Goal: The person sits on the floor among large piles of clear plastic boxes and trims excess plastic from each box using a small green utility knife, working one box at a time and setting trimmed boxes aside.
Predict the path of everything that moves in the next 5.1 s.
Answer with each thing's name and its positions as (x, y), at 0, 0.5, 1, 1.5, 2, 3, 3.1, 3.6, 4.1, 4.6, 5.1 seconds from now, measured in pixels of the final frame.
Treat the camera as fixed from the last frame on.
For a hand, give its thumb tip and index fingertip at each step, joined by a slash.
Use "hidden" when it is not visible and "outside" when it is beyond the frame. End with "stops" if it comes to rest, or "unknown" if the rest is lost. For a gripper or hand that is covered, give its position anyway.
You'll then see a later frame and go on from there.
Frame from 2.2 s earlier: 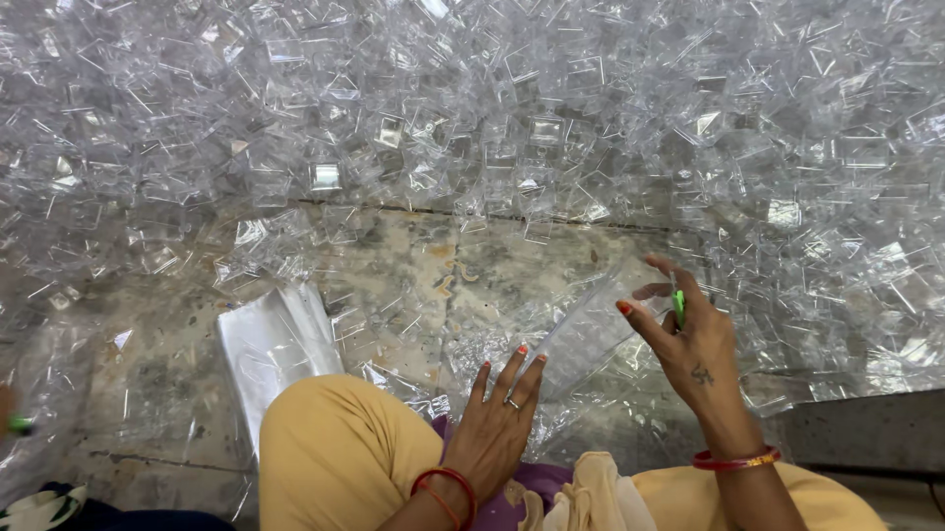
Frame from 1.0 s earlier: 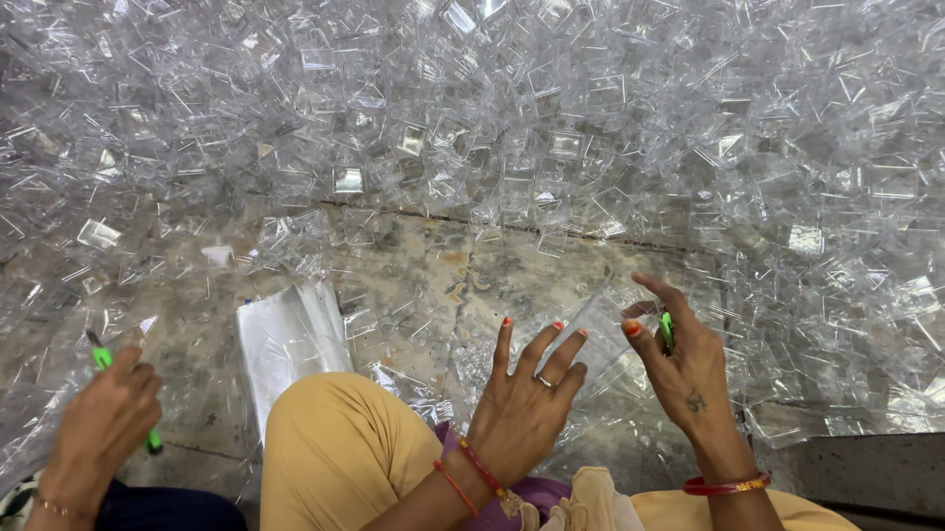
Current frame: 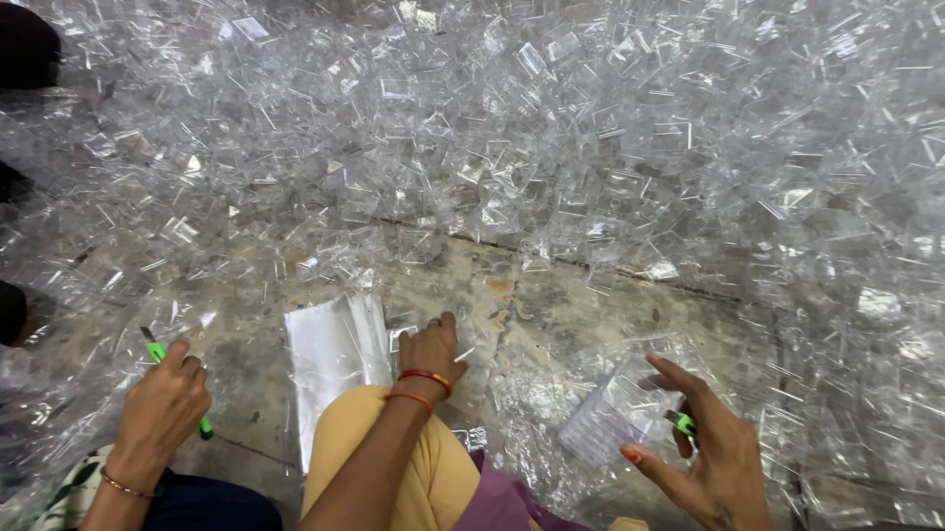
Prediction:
green utility knife: (684, 425) outside outside outside outside outside outside outside outside outside outside
single clear plastic box: hidden (479, 476) (502, 508) (497, 521) (469, 505) (474, 512) (465, 509) (473, 526) (436, 501) (462, 502) (457, 491)
left hand: (470, 364)/(449, 319) (441, 475)/(484, 397) outside/(501, 412) outside/(490, 407) (388, 465)/(477, 393) (421, 468)/(481, 398) (433, 464)/(479, 393) outside/(481, 388) (418, 465)/(456, 365) (480, 484)/(470, 374) (472, 468)/(463, 366)
right hand: (622, 443)/(659, 355) outside/(647, 477) outside/(525, 525) outside outside/(561, 511) outside outside outside outside outside outside

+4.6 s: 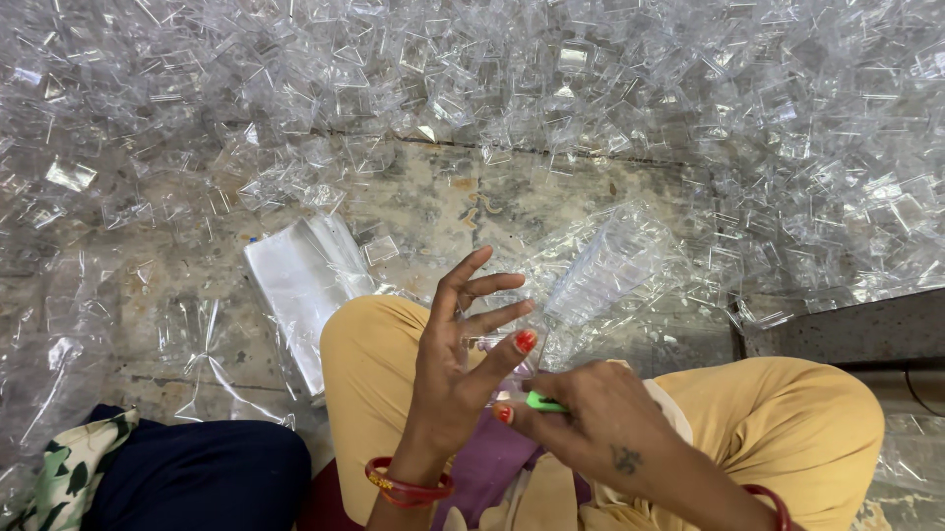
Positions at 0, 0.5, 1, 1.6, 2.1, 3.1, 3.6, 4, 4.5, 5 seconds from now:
green utility knife: (543, 403) (542, 395) (537, 388) (539, 375) (541, 385) (555, 362) (543, 364) (568, 358) (600, 369) (589, 352)
single clear plastic box: (505, 358) (497, 351) (480, 344) (489, 347) (493, 351) (500, 349) (503, 351) (514, 345) (506, 334) (535, 323)
left hand: (524, 336)/(483, 252) (513, 326)/(474, 247) (482, 319)/(444, 251) (502, 325)/(468, 253) (506, 324)/(483, 262) (456, 297)/(499, 295) (464, 299)/(501, 295) (475, 296)/(513, 285) (497, 294)/(484, 284) (509, 318)/(489, 312)
right hand: (514, 418)/(544, 413) (509, 407)/(551, 408) (506, 385)/(516, 393) (504, 404)/(545, 399) (507, 402)/(554, 402) (569, 374)/(555, 348) (566, 375)/(553, 350) (575, 371)/(565, 348) (554, 383)/(553, 344) (536, 378)/(543, 328)

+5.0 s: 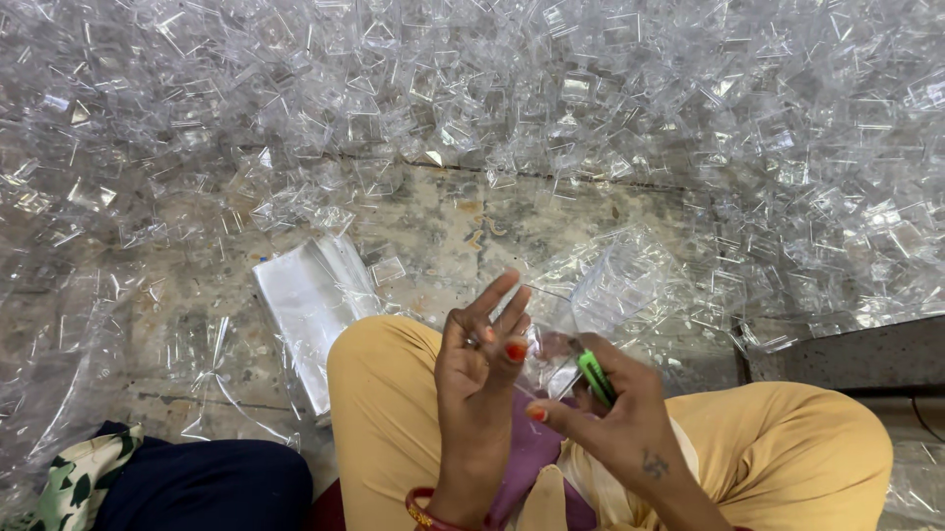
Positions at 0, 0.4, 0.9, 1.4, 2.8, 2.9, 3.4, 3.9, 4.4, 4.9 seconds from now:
green utility knife: (594, 375) (580, 376) (594, 376) (600, 367) (599, 371) (604, 378) (609, 367) (589, 376) (572, 397) (568, 395)
single clear plastic box: (540, 345) (528, 370) (508, 344) (490, 326) (508, 343) (507, 339) (506, 335) (508, 330) (504, 323) (502, 323)
left hand: (515, 341)/(496, 335) (488, 350)/(517, 272) (506, 314)/(500, 291) (508, 298)/(492, 283) (543, 309)/(524, 289) (537, 306)/(519, 287) (512, 303)/(506, 289) (541, 315)/(513, 298) (539, 316)/(509, 301) (524, 313)/(505, 305)
right hand: (541, 400)/(547, 350) (565, 387)/(536, 391) (536, 397)/(540, 362) (542, 390)/(552, 334) (554, 380)/(543, 364) (552, 389)/(541, 365) (576, 369)/(568, 360) (554, 384)/(583, 384) (542, 386)/(572, 423) (545, 383)/(565, 412)

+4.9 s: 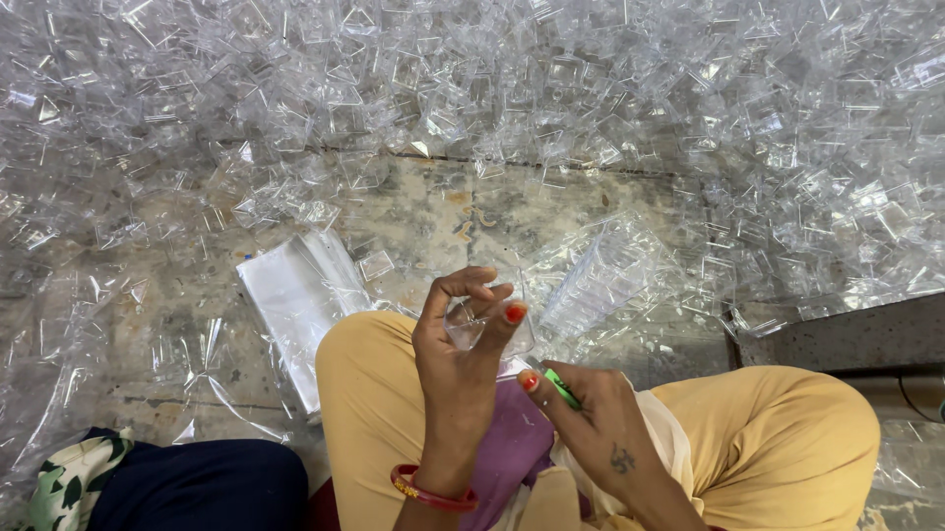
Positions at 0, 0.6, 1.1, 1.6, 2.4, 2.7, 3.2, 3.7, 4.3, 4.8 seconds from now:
green utility knife: (560, 386) (569, 357) (557, 360) (546, 399) (576, 376) (596, 399) (624, 383) (630, 388) (643, 418) (702, 343)
single clear plastic box: (490, 317) (516, 348) (519, 355) (520, 372) (531, 359) (543, 359) (569, 363) (584, 381) (609, 445) (643, 354)
left hand: (512, 307)/(493, 298) (469, 284)/(506, 299) (472, 287)/(509, 300) (481, 287)/(529, 313) (477, 283)/(533, 305) (503, 301)/(535, 306) (596, 396)/(553, 293) (567, 422)/(569, 345) (588, 461)/(575, 435) (537, 364)/(547, 334)
right hand: (536, 375)/(557, 403) (576, 355)/(566, 346) (557, 366)/(563, 353) (556, 385)/(566, 402) (574, 380)/(582, 357) (550, 413)/(572, 364) (583, 393)/(596, 371) (603, 400)/(582, 336) (650, 453)/(592, 376) (666, 350)/(659, 304)

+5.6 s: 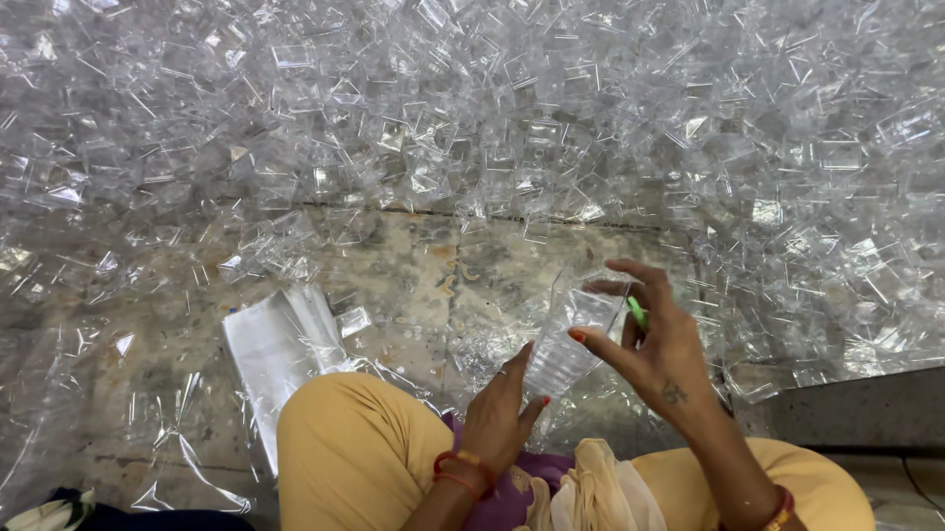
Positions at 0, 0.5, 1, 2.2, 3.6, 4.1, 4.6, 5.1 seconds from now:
green utility knife: (638, 314) (697, 310) (668, 314) (629, 299) (619, 299) (651, 321) (604, 274) (590, 254)
stack of nested clear plastic boxes: (567, 348) (615, 326) (614, 356) (595, 362) (579, 366) (587, 346) (571, 268) (558, 231)
left hand: (543, 400)/(528, 344) (560, 393)/(553, 349) (561, 441)/(575, 378) (593, 423)/(575, 337) (564, 392)/(547, 353) (572, 430)/(540, 362) (531, 306)/(523, 252) (449, 253)/(421, 215)
right hand: (586, 332)/(622, 265) (678, 269)/(692, 252) (643, 282)/(660, 269) (604, 293)/(609, 293) (597, 290)/(593, 293) (646, 363)/(611, 257) (560, 301)/(573, 262) (540, 263)/(579, 221)

